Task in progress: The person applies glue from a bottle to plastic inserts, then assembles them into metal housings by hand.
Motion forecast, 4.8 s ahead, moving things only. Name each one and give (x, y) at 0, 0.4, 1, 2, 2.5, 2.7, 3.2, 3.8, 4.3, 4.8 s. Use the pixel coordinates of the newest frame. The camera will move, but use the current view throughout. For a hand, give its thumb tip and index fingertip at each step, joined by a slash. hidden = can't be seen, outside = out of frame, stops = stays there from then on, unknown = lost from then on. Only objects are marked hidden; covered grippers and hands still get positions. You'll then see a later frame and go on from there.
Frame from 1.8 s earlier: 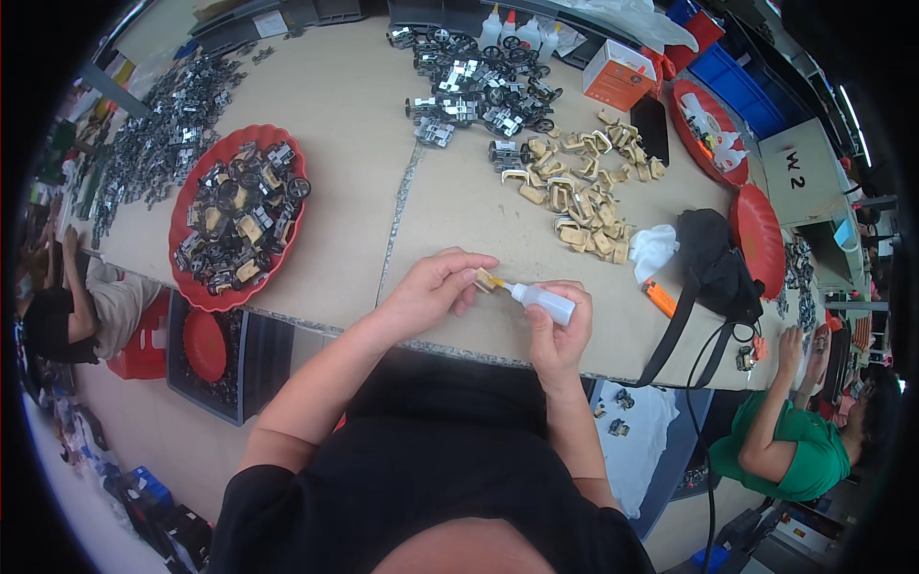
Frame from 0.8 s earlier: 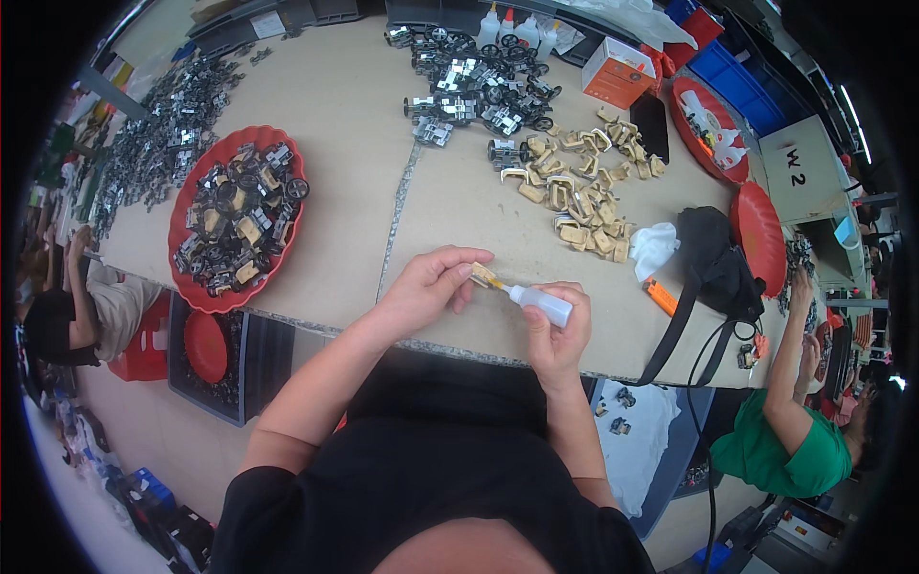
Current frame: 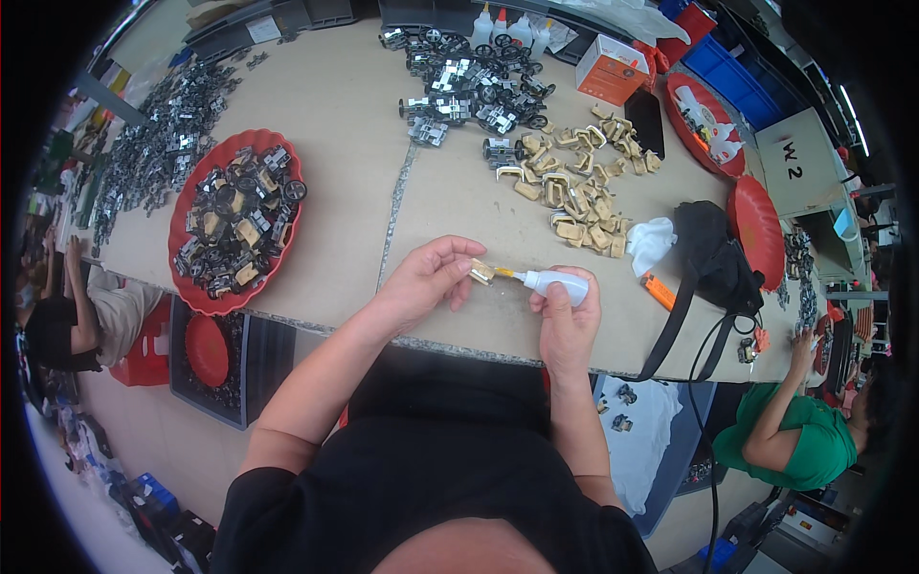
white glue bottle with yellow nozzle: (557, 286) (549, 288) (548, 289) (597, 280) stops
beige plastic insert: (481, 271) (482, 275) (481, 274) (528, 305) (529, 301) (531, 301) (531, 293) (492, 259) (490, 265) (481, 263)
metal toy car housing: (498, 151) (498, 151) (498, 151) (498, 151) (498, 151) (498, 151) (498, 151) (478, 220) (468, 254) (457, 268)
left hand: (470, 263)/(485, 259) (473, 268)/(488, 261) (472, 267)/(487, 260) (517, 294)/(523, 282) (524, 283)/(536, 263) (524, 280)/(538, 263) (500, 165)/(479, 151) (460, 220)/(449, 214) (465, 264)/(469, 239) (442, 277)/(458, 245)
right hand: (556, 286)/(561, 272) (545, 289)/(554, 275) (542, 290)/(552, 278) (568, 308)/(570, 278) (541, 315)/(537, 269) (534, 318)/(528, 279) (534, 312)/(534, 277) (506, 275)/(491, 245) (499, 275)/(489, 249) (490, 282)/(488, 251)

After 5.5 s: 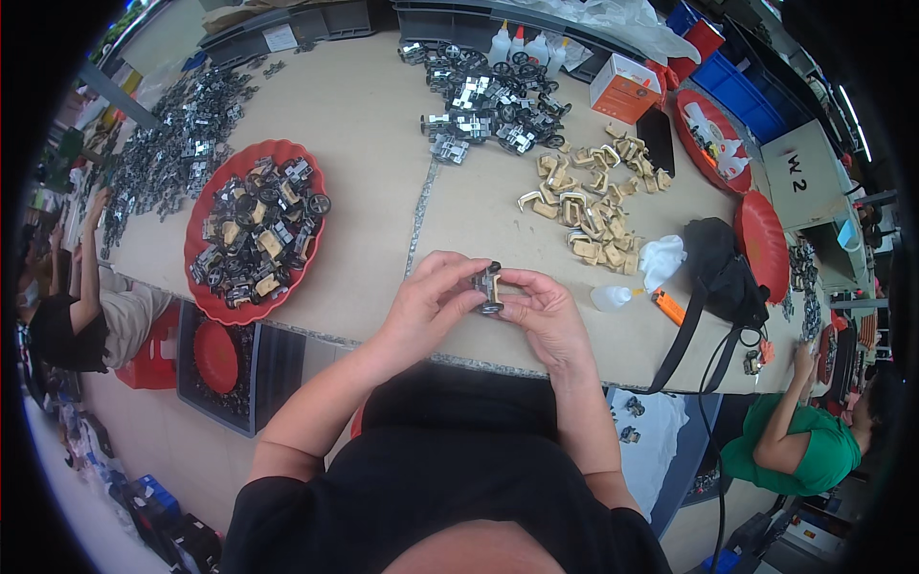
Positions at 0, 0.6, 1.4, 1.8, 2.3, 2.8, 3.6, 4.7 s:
beige plastic insert: (491, 286) (491, 290) (490, 296) (489, 296) (482, 288) (481, 300) (477, 308) (507, 293)
metal toy car housing: (487, 288) (490, 291) (496, 296) (495, 296) (492, 293) (491, 305) (481, 312) (510, 284)
left hand: (479, 300)/(490, 266) (477, 306)/(486, 272) (472, 312)/(487, 280) (470, 312)/(486, 281) (469, 304)/(479, 277) (460, 307)/(467, 288) (456, 317)/(468, 299) (500, 308)/(500, 273)
right hand: (507, 310)/(505, 275) (505, 305)/(501, 275) (497, 302)/(502, 283) (496, 299)/(501, 282) (485, 315)/(487, 286) (478, 327)/(481, 295) (480, 324)/(486, 306) (511, 304)/(517, 273)

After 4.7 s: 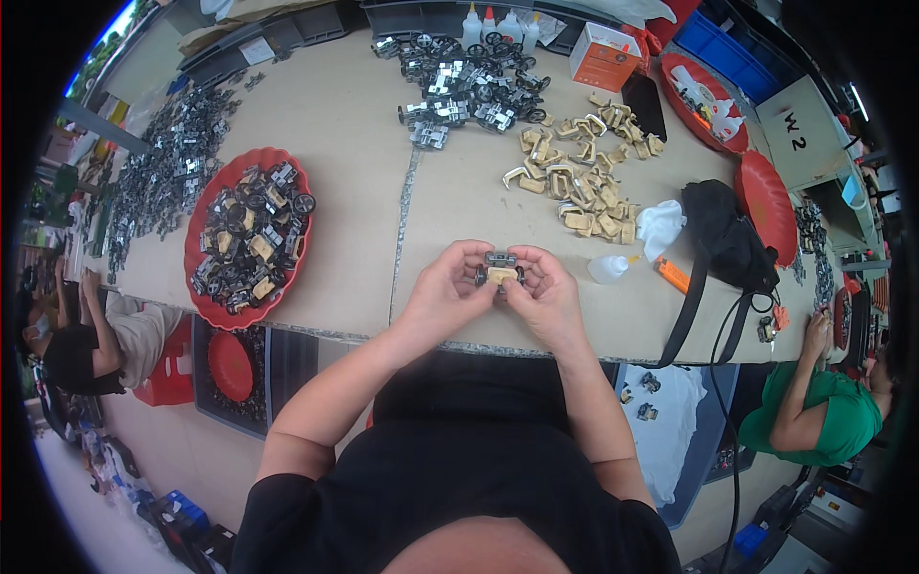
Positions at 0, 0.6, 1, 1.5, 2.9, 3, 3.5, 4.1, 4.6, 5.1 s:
beige plastic insert: (501, 274) (498, 281) (499, 282) (498, 280) (497, 279) (496, 279) (498, 282) (499, 272) (476, 272) (335, 251)
metal toy car housing: (500, 264) (497, 271) (498, 270) (498, 269) (496, 268) (497, 268) (498, 270) (498, 277) (475, 284) (337, 263)
left hand: (494, 290)/(492, 255) (493, 292)/(491, 260) (494, 294)/(491, 261) (494, 290)/(490, 257) (496, 284)/(490, 256) (496, 287)/(491, 256) (495, 292)/(491, 260) (492, 277)/(491, 257) (462, 265)/(469, 269) (288, 206)/(277, 185)
right hand: (506, 285)/(509, 253) (502, 291)/(506, 260) (502, 289)/(507, 260) (504, 286)/(508, 257) (501, 289)/(506, 259) (502, 288)/(508, 258) (505, 286)/(508, 260) (505, 282)/(512, 252) (520, 269)/(504, 270) (516, 281)/(509, 269)

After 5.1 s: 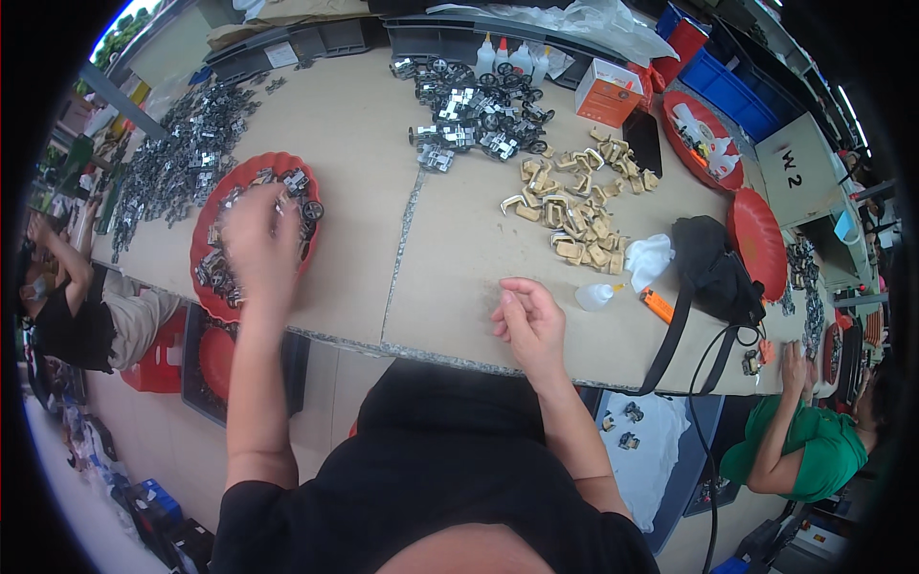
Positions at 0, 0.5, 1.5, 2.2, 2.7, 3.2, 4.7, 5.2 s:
white glue bottle with yellow nozzle: (595, 296) (595, 296) (572, 281) (552, 294) (548, 298) (550, 297) (578, 278) (578, 278)
beige plastic insert: (334, 260) (227, 237) stops
metal toy car housing: (335, 271) (228, 246) stops
beige plastic insert: (511, 202) (505, 225) (491, 274) (493, 276) (491, 278) (489, 276) (528, 298) (537, 301)
left hand: (293, 212)/(285, 191) (505, 210)/(501, 196) (489, 285)/(497, 263) (486, 286)/(494, 265) (486, 287)/(494, 266) (485, 287)/(493, 266) (515, 298)/(529, 284) (419, 165)/(400, 149)
right hand: (503, 302)/(497, 290) (600, 314)/(631, 294) (576, 287)/(581, 268) (551, 298)/(557, 285) (545, 300)/(554, 287) (546, 299)/(557, 287) (581, 307)/(578, 287) (551, 311)/(542, 293)

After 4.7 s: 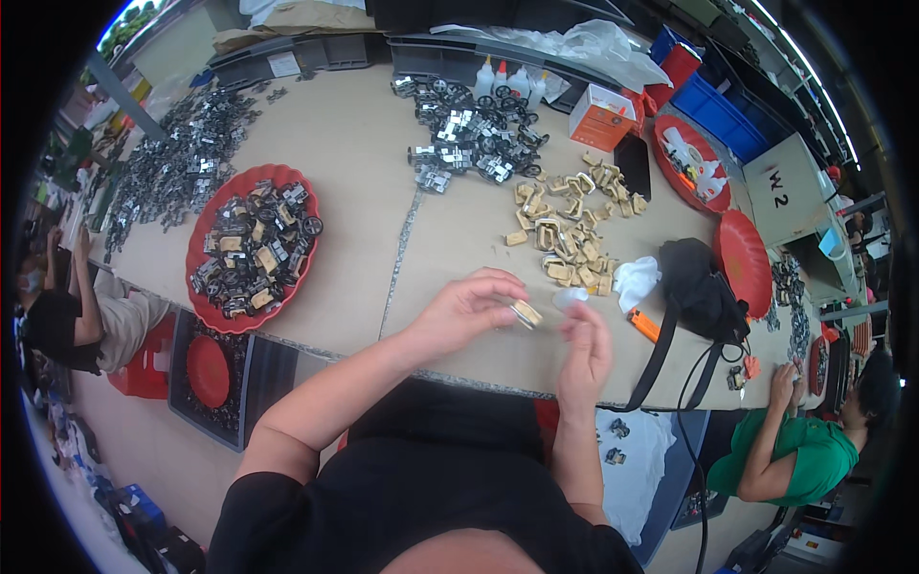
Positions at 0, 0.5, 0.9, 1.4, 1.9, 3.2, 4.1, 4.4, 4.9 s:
beige plastic insert: (526, 313) (534, 316) (517, 313) (496, 310) (483, 315) (478, 310) (471, 317) (468, 325) (465, 335)
metal toy car housing: (432, 179) (432, 179) (440, 197) (479, 304) (474, 315) (472, 307) (469, 317) (468, 328) (464, 336)
left hand: (513, 312)/(526, 299) (422, 178)/(405, 161) (444, 212)/(430, 196) (477, 317)/(475, 282) (468, 330)/(475, 299) (465, 326)/(467, 296) (465, 332)/(459, 313) (454, 334)/(460, 313) (451, 348)/(459, 328)
right hand: (575, 323)/(573, 303) (547, 326)/(538, 308) (525, 325)/(524, 301) (510, 318)/(499, 295) (492, 331)/(493, 304) (493, 320)/(484, 309) (466, 348)/(471, 317) (471, 354)/(473, 325) (469, 355)/(474, 333)

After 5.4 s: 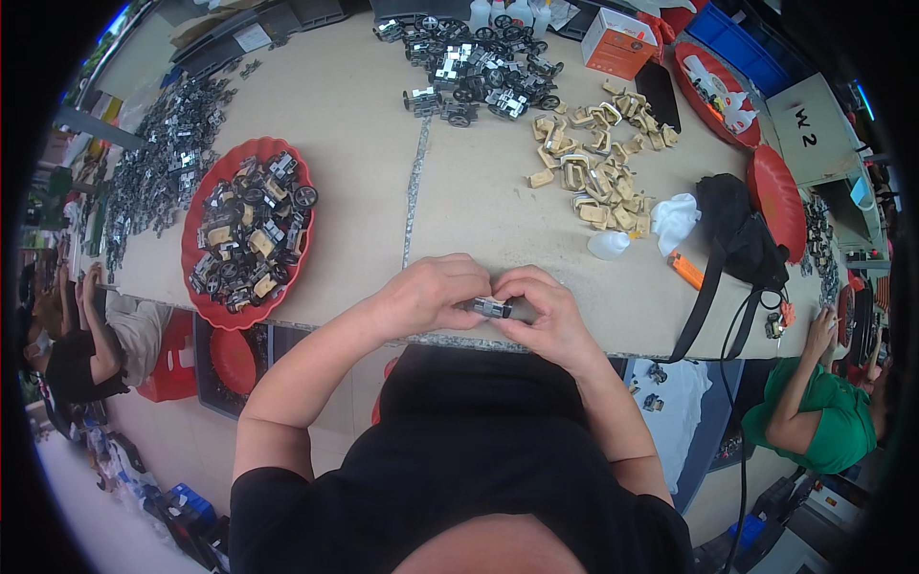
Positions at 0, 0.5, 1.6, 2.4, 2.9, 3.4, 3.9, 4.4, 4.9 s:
beige plastic insert: (492, 303) (509, 279) stops
metal toy car housing: (491, 307) (505, 270) (508, 272) (508, 269) (508, 270) (510, 268) (509, 287) (506, 284) (506, 274)
left hand: (477, 319)/(485, 297) (478, 300)/(500, 284) (499, 293)/(502, 260) (502, 290)/(501, 259) (503, 287)/(504, 261) (505, 282)/(507, 256) (495, 253)/(506, 277) (504, 279)/(507, 267) (502, 290)/(505, 271)
right hand: (502, 324)/(502, 303) (507, 294)/(506, 261) (513, 291)/(516, 260) (512, 291)/(518, 259) (511, 291)/(516, 259) (512, 290)/(517, 258) (539, 260)/(514, 277) (524, 273)/(515, 264) (512, 287)/(513, 261)

